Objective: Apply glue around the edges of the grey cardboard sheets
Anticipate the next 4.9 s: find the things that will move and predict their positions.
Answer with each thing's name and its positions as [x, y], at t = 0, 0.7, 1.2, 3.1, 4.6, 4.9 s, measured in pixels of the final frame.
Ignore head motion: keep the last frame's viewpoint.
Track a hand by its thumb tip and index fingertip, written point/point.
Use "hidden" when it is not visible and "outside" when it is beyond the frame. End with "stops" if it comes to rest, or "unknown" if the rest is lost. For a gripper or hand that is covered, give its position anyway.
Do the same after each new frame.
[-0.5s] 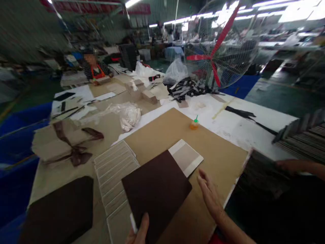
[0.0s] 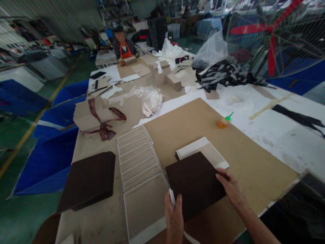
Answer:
brown-backed grey cardboard panel: [196, 184] [201, 163] [202, 158] stops
white-edged grey cardboard panel: [145, 207] [145, 207] [148, 207] [198, 163] stops
white-edged grey cardboard panel: [142, 177] [142, 177] [142, 177] [142, 177] [125, 199] [135, 201]
white fabric strip: [167, 192] [183, 175] [135, 223] outside hidden hidden
right hand: [216, 174]/[216, 171] [219, 155]/[219, 153] [176, 198]/[173, 189] [194, 169]/[194, 163] [143, 207]/[142, 204] [150, 203]/[152, 200]

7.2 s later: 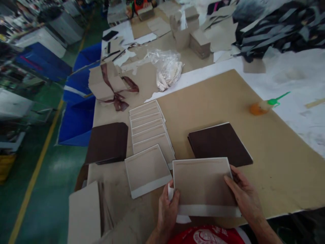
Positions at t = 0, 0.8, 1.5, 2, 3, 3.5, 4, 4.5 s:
brown-backed grey cardboard panel: [219, 144] [219, 144] [219, 146] [229, 142] [218, 196] [186, 204] [172, 217] [171, 220]
white-edged grey cardboard panel: [204, 188] [157, 210] [143, 197] stops
white fabric strip: [171, 195] [139, 211] [177, 181] [188, 172] [178, 189] [156, 210] [147, 223] [154, 221]
left hand: [177, 191]/[177, 182] [142, 207]/[143, 199] [179, 179]/[181, 175] [190, 173]/[192, 170] [189, 192]/[191, 185] [162, 206]/[162, 196] [147, 224]/[145, 210] unknown
right hand: [226, 176]/[227, 167] [182, 183]/[182, 173] [196, 156]/[207, 145] [229, 157]/[227, 156] [269, 207]/[258, 199] [205, 196]/[204, 191] [191, 209]/[193, 194] [172, 220]/[175, 206]

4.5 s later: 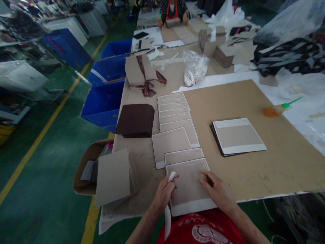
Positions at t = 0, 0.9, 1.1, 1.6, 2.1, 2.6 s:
white fabric strip: [179, 184] [196, 179] [193, 174] [189, 166] stops
right hand: [201, 179]/[200, 173] [212, 173]/[214, 178] [210, 170]/[210, 175] [205, 164]/[208, 168] stops

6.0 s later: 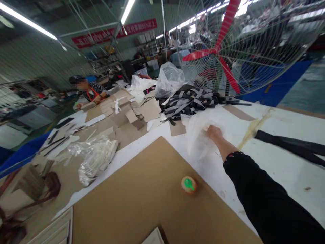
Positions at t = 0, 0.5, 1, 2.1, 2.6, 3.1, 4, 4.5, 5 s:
bunch of white fabric strips: [206, 129] [212, 134] outside hidden hidden hidden hidden hidden hidden
right hand: [205, 130]/[209, 129] [214, 133]/[215, 136] unknown

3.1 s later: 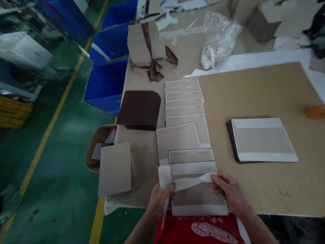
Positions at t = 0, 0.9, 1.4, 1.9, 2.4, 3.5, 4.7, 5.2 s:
bunch of white fabric strips: [165, 183] [162, 156] [164, 153] [164, 153] [165, 152] [157, 154] [148, 156] [148, 141]
white fabric strip: [192, 182] [191, 159] [191, 157] [190, 157] [191, 156] [189, 159] stops
white fabric strip: hidden hidden hidden hidden hidden hidden [169, 153] [172, 135]
left hand: [176, 184]/[174, 186] [172, 158]/[171, 159] [173, 154]/[172, 156] [173, 155]/[171, 156] [173, 154]/[171, 156] [168, 155]/[166, 157] [156, 158]/[158, 158] [156, 138]/[156, 139]
right hand: [212, 176]/[211, 178] [208, 155]/[210, 157] [207, 152]/[210, 156] [207, 151]/[210, 156] [207, 151]/[209, 155] [216, 151]/[220, 152] [187, 146]/[191, 145] [189, 130]/[193, 133]

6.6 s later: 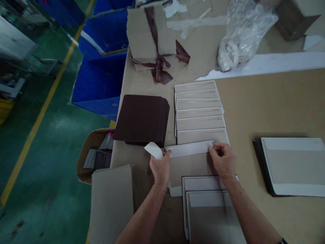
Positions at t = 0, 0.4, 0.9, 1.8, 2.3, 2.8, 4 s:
bunch of white fabric strips: [155, 151] [155, 151] [156, 150] [181, 175] [179, 161] [174, 139] [171, 130]
white fabric strip: hidden hidden hidden hidden [199, 161] [208, 139] [202, 134]
left hand: [169, 151]/[165, 153] [170, 150]/[165, 152] [170, 150]/[166, 153] [195, 171]/[192, 172] [194, 167]/[189, 165] [187, 143]/[183, 144] [181, 134]/[176, 132]
right hand: [211, 147]/[214, 147] [211, 146]/[214, 145] [211, 147]/[214, 145] [191, 160]/[191, 157] [220, 144]/[218, 148] [231, 137]/[230, 140] [224, 133]/[226, 139]

